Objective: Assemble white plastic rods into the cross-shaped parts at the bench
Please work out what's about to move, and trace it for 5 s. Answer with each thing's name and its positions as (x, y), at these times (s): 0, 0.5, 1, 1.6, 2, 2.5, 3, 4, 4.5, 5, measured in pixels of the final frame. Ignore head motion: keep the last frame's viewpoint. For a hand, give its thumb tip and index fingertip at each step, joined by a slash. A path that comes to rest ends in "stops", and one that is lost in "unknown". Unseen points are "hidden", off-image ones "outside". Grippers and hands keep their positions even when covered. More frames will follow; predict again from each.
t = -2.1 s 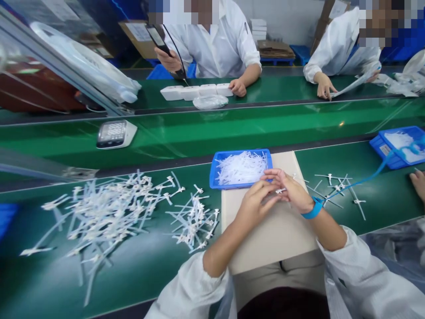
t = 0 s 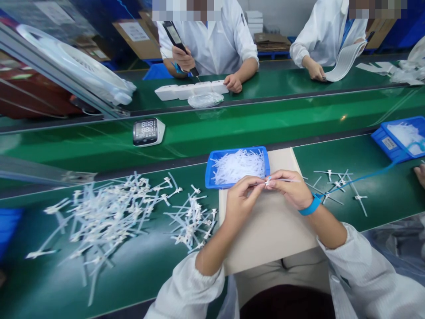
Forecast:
white cross-shaped plastic part: (268, 182) (267, 183) (266, 181) (264, 180) (264, 182) (265, 181) (265, 185) (271, 190) (310, 189) (340, 189)
thin white plastic rod: (261, 183) (260, 182) (259, 182) (254, 182) (254, 184) (256, 184) (255, 188) (260, 192) hidden hidden
left hand: (263, 184)/(265, 185) (262, 186)/(266, 187) (262, 183)/(265, 184) (262, 182)/(263, 182) (262, 184)/(264, 184) (261, 183)/(264, 182) (261, 187)/(263, 186) (268, 194)/(271, 186) (285, 209)/(291, 187) (210, 238)/(218, 227)

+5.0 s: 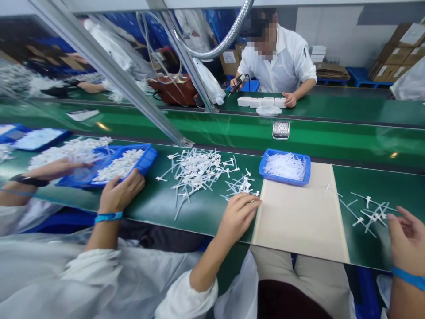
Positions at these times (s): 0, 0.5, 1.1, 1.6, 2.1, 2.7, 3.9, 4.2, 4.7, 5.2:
white cross-shaped plastic part: hidden hidden hidden (256, 194) (264, 185) (301, 190) (312, 172) (307, 178) stops
white cross-shaped plastic part: hidden hidden hidden hidden hidden (219, 188) (298, 209) stops
white cross-shaped plastic part: hidden hidden hidden hidden hidden (216, 187) (277, 198) (290, 200) stops
left hand: (255, 208)/(263, 203) (238, 204)/(240, 200) (227, 203)/(228, 197) (242, 200)/(240, 192) (238, 197)/(242, 191) (224, 189)/(217, 183) (294, 203)/(297, 201) (293, 200)/(296, 195) (303, 179)/(305, 176) (302, 177)/(305, 177)
right hand: (382, 214)/(392, 205) (257, 199)/(249, 192) (257, 199)/(254, 202) (257, 196)/(254, 194) (265, 185)/(262, 187) (299, 196)/(295, 190) (320, 176)/(309, 170) (311, 180)/(303, 175) (309, 181)/(308, 172) (313, 178)/(312, 171)

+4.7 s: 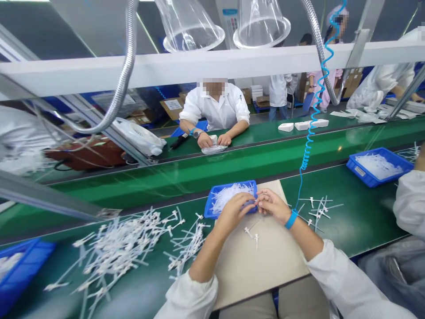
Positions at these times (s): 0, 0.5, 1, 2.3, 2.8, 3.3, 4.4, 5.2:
thin white plastic rod: hidden hidden hidden hidden hidden hidden (229, 193) (248, 206)
left hand: (253, 204)/(255, 200) (248, 204)/(252, 202) (246, 203)/(247, 200) (250, 200)/(241, 183) (247, 200)/(242, 185) (242, 200)/(242, 187) (229, 197)/(236, 195) (251, 205)/(253, 204)
right hand: (257, 204)/(257, 195) (258, 200)/(259, 193) (255, 206)/(251, 203) (254, 203)/(254, 204) (256, 203)/(255, 203) (256, 203)/(254, 204) (257, 201)/(259, 198) (255, 203)/(259, 201)

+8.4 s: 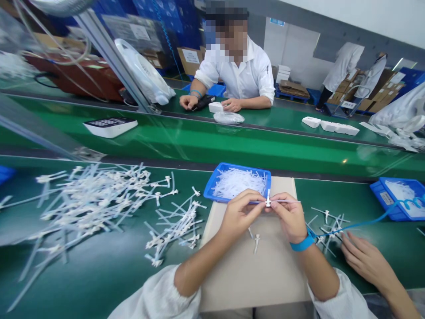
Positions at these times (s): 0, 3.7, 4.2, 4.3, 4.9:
white cross-shaped plastic part: (257, 239) (260, 244) (264, 242) (267, 241) (273, 193)
right hand: (270, 203)/(269, 201) (269, 240)/(263, 240) (270, 238)/(266, 238) (272, 238)/(267, 237) (272, 198)/(270, 197)

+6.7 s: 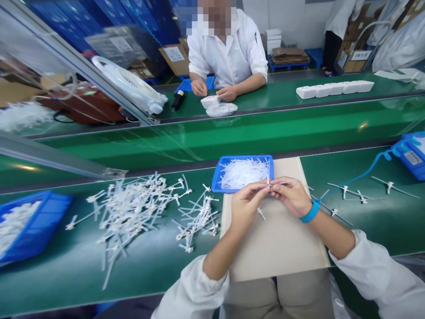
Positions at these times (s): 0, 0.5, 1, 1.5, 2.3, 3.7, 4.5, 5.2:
white cross-shaped plastic part: (269, 184) (272, 187) (272, 186) (272, 187) (271, 184) (271, 188) (273, 188) (350, 188)
left hand: (268, 188)/(267, 186) (268, 188)/(271, 189) (268, 189)/(270, 191) (268, 189)/(271, 190) (266, 187)/(270, 186) (266, 190)/(269, 189) (268, 191)/(272, 190) (246, 173)/(244, 158)
right hand: (270, 188)/(270, 184) (273, 187)/(275, 184) (270, 190)/(271, 185) (270, 190)/(272, 185) (271, 187)/(272, 183) (272, 190)/(275, 188) (273, 189)/(275, 189) (351, 192)/(359, 175)

